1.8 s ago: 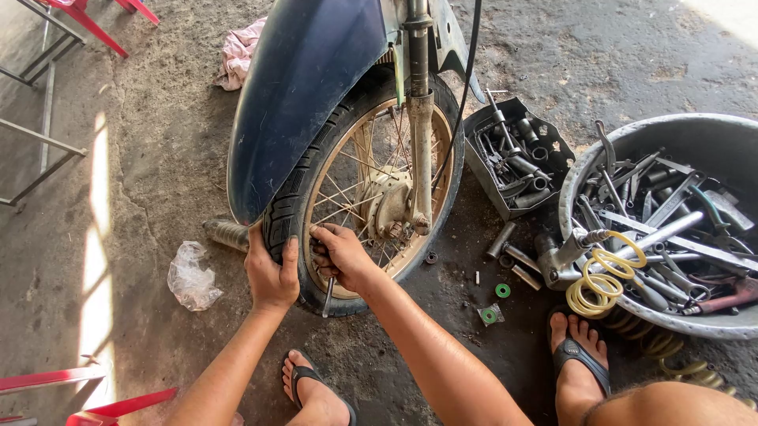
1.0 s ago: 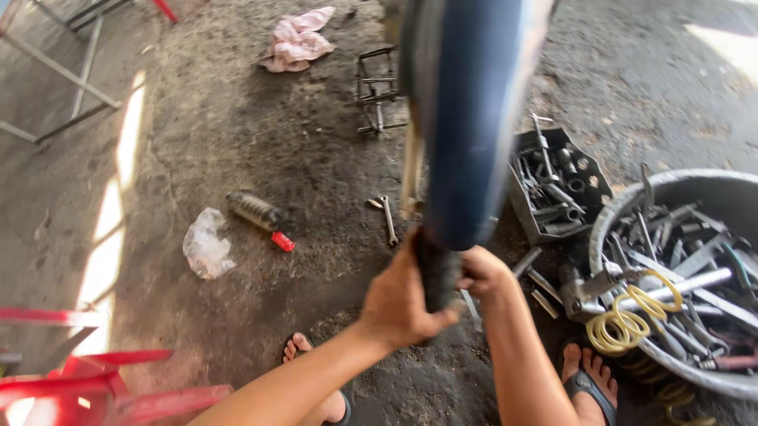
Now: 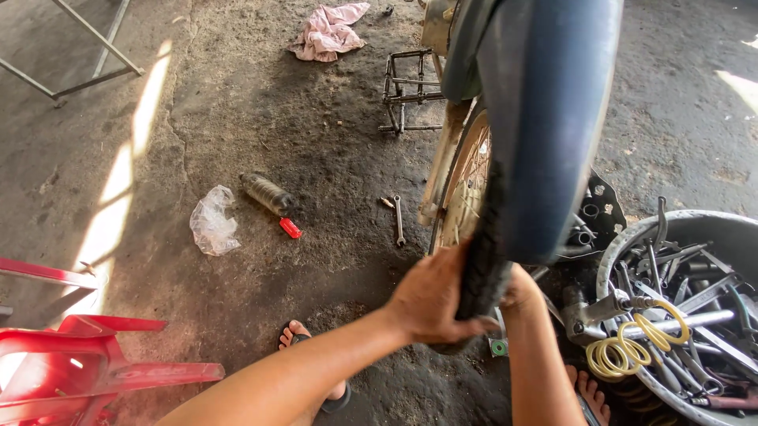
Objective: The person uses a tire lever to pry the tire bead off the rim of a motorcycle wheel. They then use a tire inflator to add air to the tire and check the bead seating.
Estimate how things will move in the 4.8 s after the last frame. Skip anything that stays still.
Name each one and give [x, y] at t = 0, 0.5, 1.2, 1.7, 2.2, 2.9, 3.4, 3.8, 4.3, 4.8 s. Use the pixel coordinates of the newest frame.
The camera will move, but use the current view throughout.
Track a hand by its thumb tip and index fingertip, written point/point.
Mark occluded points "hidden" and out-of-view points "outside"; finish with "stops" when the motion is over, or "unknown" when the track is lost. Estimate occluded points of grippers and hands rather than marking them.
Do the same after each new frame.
motorcycle front wheel: [474, 231] [437, 214] [443, 211] stops
metal tire lever: [500, 322] [387, 300] [377, 300] stops
left hand: [497, 327]/[481, 239] [395, 228]/[372, 208] [386, 217]/[354, 186] [385, 219]/[354, 188] [384, 218]/[354, 186] [383, 221]/[348, 185] [382, 224]/[345, 191] [382, 225]/[347, 192] stops
right hand: [479, 259]/[466, 251] [387, 230]/[386, 242] [371, 244]/[369, 254] [374, 243]/[370, 252] [370, 243]/[361, 250] stops

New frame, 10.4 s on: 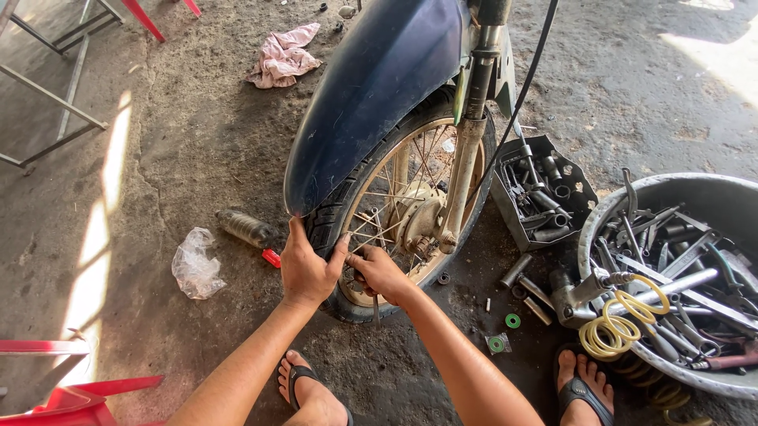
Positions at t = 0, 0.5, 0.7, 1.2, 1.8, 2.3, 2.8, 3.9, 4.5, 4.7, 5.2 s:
motorcycle front wheel: [402, 209] [402, 208] [401, 207] [403, 209] [403, 210] [402, 208] [403, 209] [404, 209] [422, 197] [430, 193] [405, 193]
metal tire lever: [375, 308] [377, 308] [378, 305] [380, 307] [380, 307] [376, 307] [375, 309] hidden hidden [484, 354] [484, 354]
left hand: [345, 235]/[308, 208] [345, 236]/[304, 208] [343, 237]/[301, 211] [346, 236]/[306, 210] [347, 236]/[306, 208] [345, 235]/[305, 206] [346, 235]/[304, 206] [347, 229]/[310, 198] [364, 174]/[327, 140] [366, 180]/[323, 157] [344, 284]/[318, 272]
right hand: [346, 253]/[352, 265] [344, 258]/[344, 266] [344, 257]/[349, 270] [345, 257]/[349, 269] [345, 256]/[348, 268] [346, 256]/[350, 266] [346, 258]/[350, 267] [389, 262]/[386, 272] [418, 321]/[428, 314] [417, 302]/[423, 304] [415, 295]/[413, 302]

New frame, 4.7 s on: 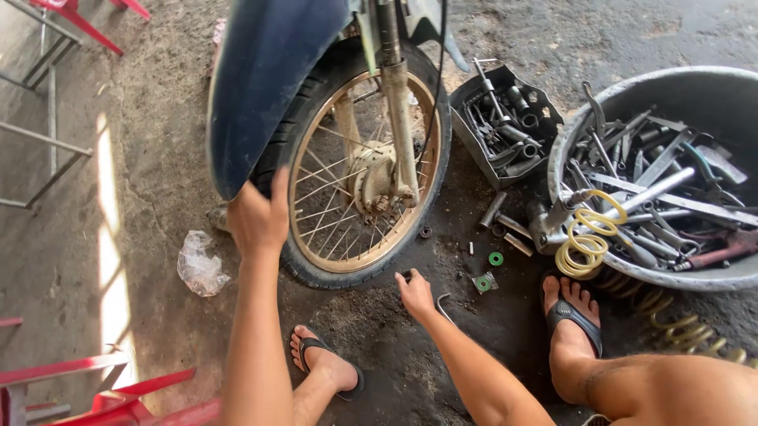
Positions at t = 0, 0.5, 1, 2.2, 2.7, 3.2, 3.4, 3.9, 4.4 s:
left hand: [283, 169]/[241, 154] [305, 271]/[283, 264] [290, 258]/[266, 244] [297, 249]/[282, 250] [295, 241]/[268, 229] [294, 235]/[279, 229] [289, 236]/[280, 237] [310, 274]/[299, 264] [305, 269]/[301, 269]
right hand: [396, 273]/[405, 274] [393, 268]/[395, 274] [382, 276]/[394, 262] [322, 287]/[324, 260] [378, 273]/[387, 272] [369, 277]/[358, 274] [371, 277]/[361, 275] [378, 272]/[364, 270] [376, 271]/[363, 271]

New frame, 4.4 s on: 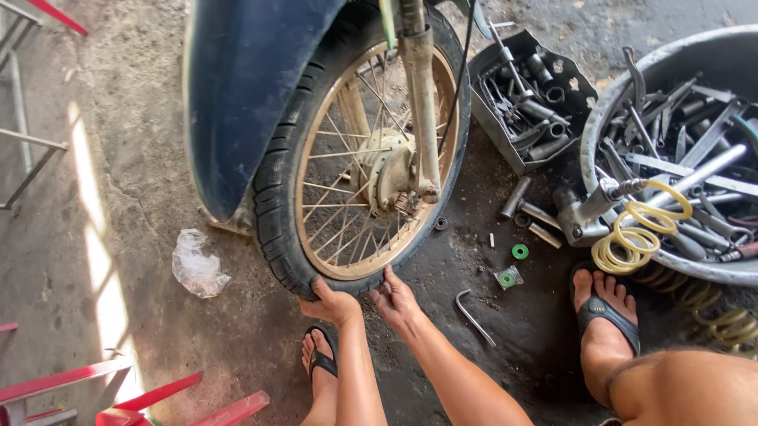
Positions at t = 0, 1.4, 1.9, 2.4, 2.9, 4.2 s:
motorcycle front wheel: [365, 160] [371, 176] [367, 173] [360, 172] [355, 176] [372, 178]
left hand: [314, 274]/[309, 272] [301, 240]/[280, 252] [308, 284]/[276, 279] [317, 293]/[314, 281] [312, 289]/[302, 292] [304, 265]/[281, 264]
right hand: [389, 266]/[375, 265] [418, 235]/[421, 249] [429, 218]/[439, 226] [391, 261]/[371, 266] [396, 254]/[381, 267] [398, 255]/[381, 261]

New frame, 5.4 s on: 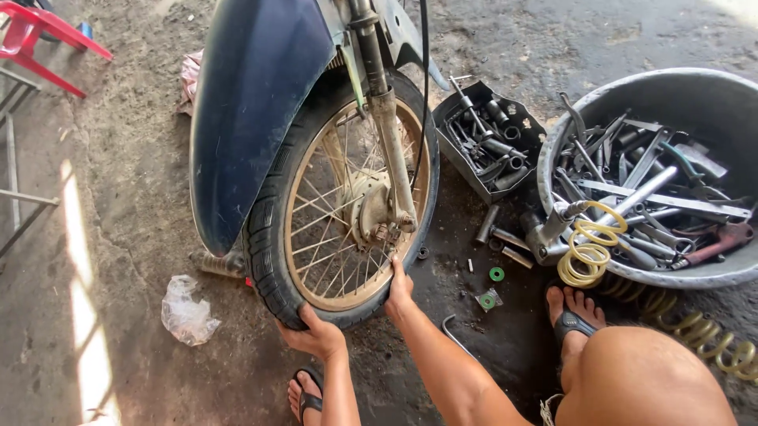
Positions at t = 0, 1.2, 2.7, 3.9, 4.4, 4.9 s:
yellow coiled air hose: [589, 250] [589, 250] [576, 244] [506, 252] [492, 246] [494, 285]
tire inflator nozzle: hidden hidden hidden [471, 143] [445, 200] [379, 235]
left hand: [298, 303]/[279, 299] [294, 298]/[268, 283] [462, 251]/[475, 253] [438, 230]/[451, 240] [412, 220]/[435, 223] [369, 231]/[370, 219]
right hand: [394, 259]/[387, 269] [387, 287]/[391, 292] [523, 217]/[542, 211] [474, 149]/[474, 151] [451, 220]/[435, 197] [397, 260]/[383, 213]

